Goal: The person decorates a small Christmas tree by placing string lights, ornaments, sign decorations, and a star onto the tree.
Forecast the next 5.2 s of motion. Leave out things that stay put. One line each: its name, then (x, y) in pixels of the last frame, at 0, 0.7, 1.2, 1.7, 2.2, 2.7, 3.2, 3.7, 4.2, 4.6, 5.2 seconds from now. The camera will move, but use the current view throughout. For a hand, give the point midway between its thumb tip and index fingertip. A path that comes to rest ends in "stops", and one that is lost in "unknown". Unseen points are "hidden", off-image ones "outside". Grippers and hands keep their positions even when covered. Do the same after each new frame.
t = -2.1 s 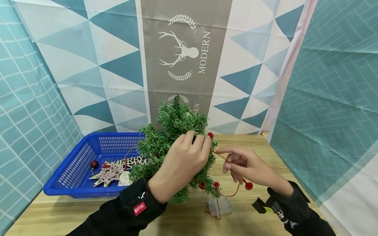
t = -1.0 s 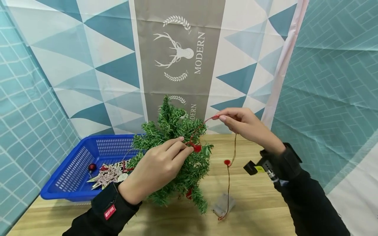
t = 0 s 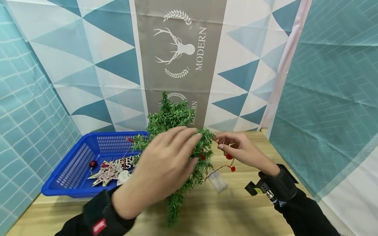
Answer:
small green Christmas tree: (174, 141) (169, 136) stops
red string lights with battery box: (217, 151) (215, 159) (212, 161) (208, 163) (207, 167) (213, 167) (213, 138) (204, 128) (206, 136) (208, 131) (217, 141)
left hand: (195, 146) (197, 148) (197, 144) (187, 147) (192, 155) (187, 157) (186, 157) (182, 158) (183, 156) (205, 145) (210, 141)
right hand: (214, 144) (211, 155) (210, 161) (208, 166) (207, 171) (232, 174) (224, 125) (209, 113) (207, 136) (207, 139) (211, 145)

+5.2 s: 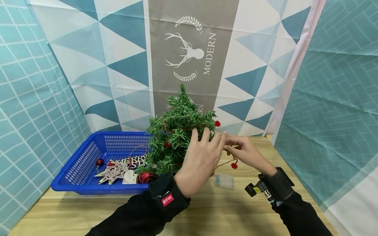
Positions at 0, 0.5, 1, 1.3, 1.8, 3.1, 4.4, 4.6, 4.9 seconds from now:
small green Christmas tree: (180, 135) (181, 134) (181, 137) (177, 136) (180, 137) (184, 143) (180, 142) (182, 142) (182, 146)
red string lights with battery box: (224, 143) (219, 147) (213, 147) (215, 147) (219, 141) (213, 154) (214, 160) (216, 158) (210, 158)
left hand: (218, 142) (207, 145) (183, 152) (202, 153) (206, 146) (184, 156) (202, 159) (199, 161) (189, 167)
right hand: (219, 147) (221, 153) (218, 161) (218, 161) (220, 135) (236, 159) (225, 166) (230, 165) (233, 158)

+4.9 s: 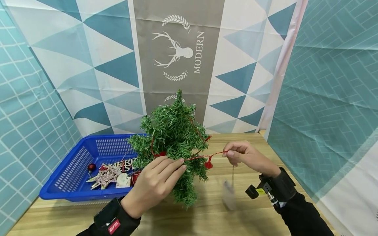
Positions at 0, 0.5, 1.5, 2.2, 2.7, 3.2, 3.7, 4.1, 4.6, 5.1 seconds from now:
small green Christmas tree: (173, 147) (174, 150) (173, 152) hidden hidden (184, 135) (183, 141) (185, 145) stops
red string lights with battery box: (201, 157) (201, 142) (194, 138) (196, 139) (202, 139) (211, 137) (221, 143) (217, 150) (210, 154) (204, 136)
right hand: (224, 156) (214, 126) (204, 138) (206, 137) (216, 139) (217, 141) (219, 143) (231, 159) (247, 152) (227, 114)

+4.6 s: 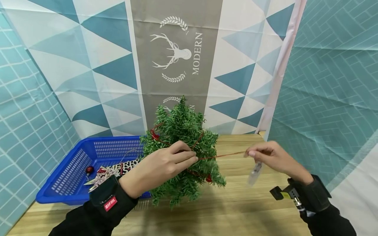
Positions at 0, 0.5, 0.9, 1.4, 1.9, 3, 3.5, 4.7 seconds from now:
small green Christmas tree: (181, 151) (182, 151) (178, 146) (179, 148) (181, 153) (179, 156) (178, 155) (173, 154)
red string lights with battery box: (207, 157) (200, 139) (209, 130) (216, 139) (200, 152) (195, 158) (186, 145) (173, 153)
left hand: (187, 161) (183, 161) (208, 147) (206, 151) (185, 158) (161, 159) (152, 160) (142, 157)
right hand: (246, 156) (224, 117) (222, 130) (228, 141) (234, 164) (246, 188) (234, 119) (193, 149)

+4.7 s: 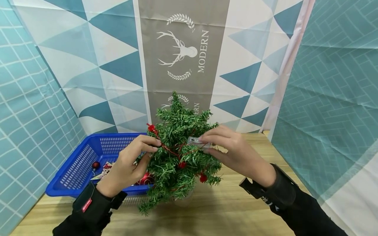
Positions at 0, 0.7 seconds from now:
left hand: (149, 154) (138, 154)

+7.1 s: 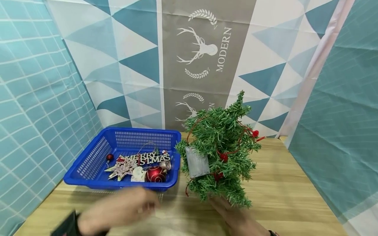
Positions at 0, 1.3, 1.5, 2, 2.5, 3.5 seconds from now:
large red bauble with gold swirls: (155, 176) (154, 171) (150, 163) (185, 231) (207, 231) (236, 191)
left hand: (156, 214) (145, 158) (142, 151) (182, 207) (209, 210) (222, 167)
right hand: (210, 212) (202, 233) outside (187, 227) (210, 213) (232, 170)

